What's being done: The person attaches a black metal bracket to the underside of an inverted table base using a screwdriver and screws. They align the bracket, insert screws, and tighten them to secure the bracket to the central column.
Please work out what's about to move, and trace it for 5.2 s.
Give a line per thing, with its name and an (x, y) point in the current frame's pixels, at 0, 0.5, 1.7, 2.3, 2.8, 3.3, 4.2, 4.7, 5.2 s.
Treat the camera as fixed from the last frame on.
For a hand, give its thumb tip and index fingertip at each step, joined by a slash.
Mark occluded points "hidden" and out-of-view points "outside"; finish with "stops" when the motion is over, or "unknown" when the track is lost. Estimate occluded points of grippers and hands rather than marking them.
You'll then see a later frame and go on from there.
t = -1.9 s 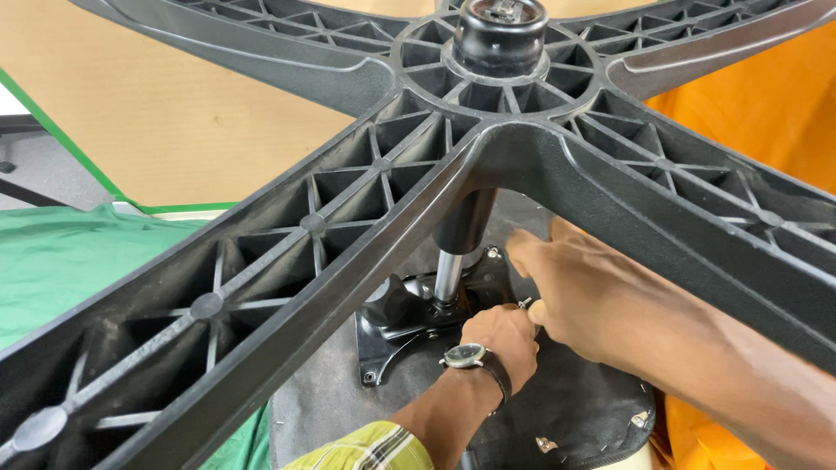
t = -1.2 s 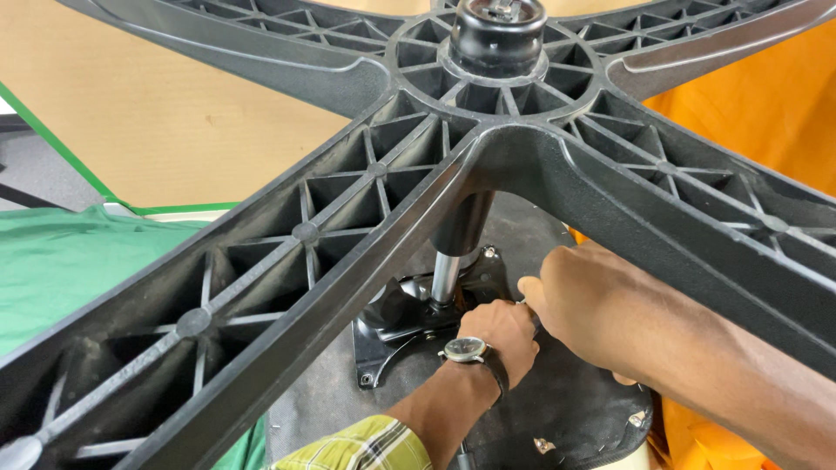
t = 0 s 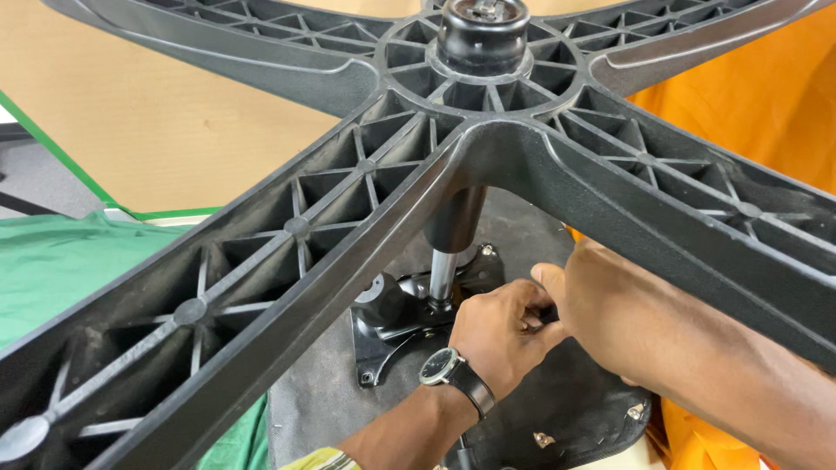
black-handled screwdriver: (547, 313) (546, 312) (541, 318) (528, 305) (525, 314) (517, 312) (554, 300) (533, 308) (528, 310)
left hand: (577, 327)/(547, 304) (552, 330)/(544, 304) (572, 346)/(551, 296) (559, 328)/(536, 309) (551, 338)/(535, 299) (547, 320)/(523, 303) (574, 330)/(542, 290) (575, 313)/(545, 293) (560, 329)/(560, 310)
right hand: (597, 338)/(560, 281) (582, 310)/(577, 283) (596, 333)/(589, 302) (566, 311)/(562, 286) (575, 321)/(554, 296) (537, 312)/(552, 305) (591, 294)/(578, 219) (541, 307)/(594, 310) (538, 314)/(567, 295)

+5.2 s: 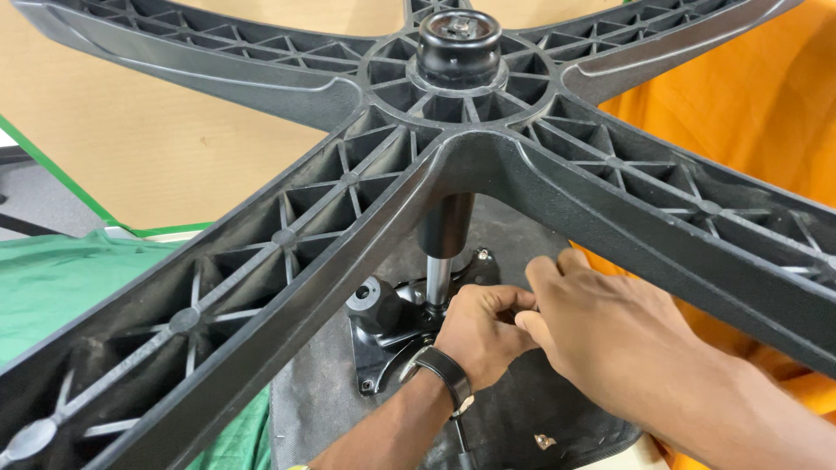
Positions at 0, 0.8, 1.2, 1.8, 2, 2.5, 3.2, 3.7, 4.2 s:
left hand: (549, 332)/(550, 313) (541, 345)/(523, 317) (555, 335)/(528, 314) (537, 333)/(534, 311) (545, 333)/(542, 297) (559, 337)/(525, 307) (538, 325)/(551, 307) (533, 326)/(516, 303) (546, 340)/(540, 309)
right hand: (526, 318)/(554, 298) (571, 333)/(577, 315) (546, 317)/(561, 311) (569, 335)/(538, 279) (578, 341)/(567, 298) (569, 333)/(583, 321) (571, 328)/(562, 288) (558, 321)/(559, 301) (522, 294)/(577, 306)

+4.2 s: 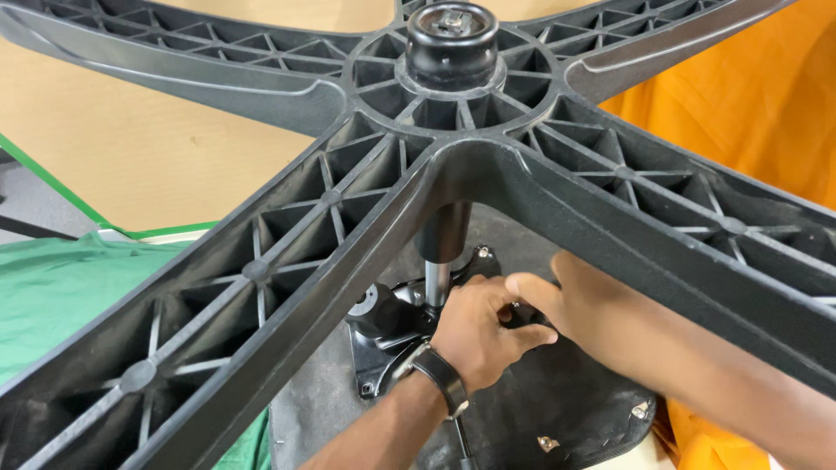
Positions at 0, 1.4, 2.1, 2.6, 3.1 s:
black-handled screwdriver: (525, 309) (549, 274) (540, 269) (545, 269) (539, 263)
left hand: (553, 339)/(547, 306) (554, 318)/(532, 306) (568, 325)/(522, 283) (549, 310)/(536, 289) (553, 320)/(529, 296)
right hand: (528, 291)/(585, 302) (524, 281)/(576, 232) (544, 283)/(509, 258) (525, 268)/(523, 224) (535, 280)/(556, 269)

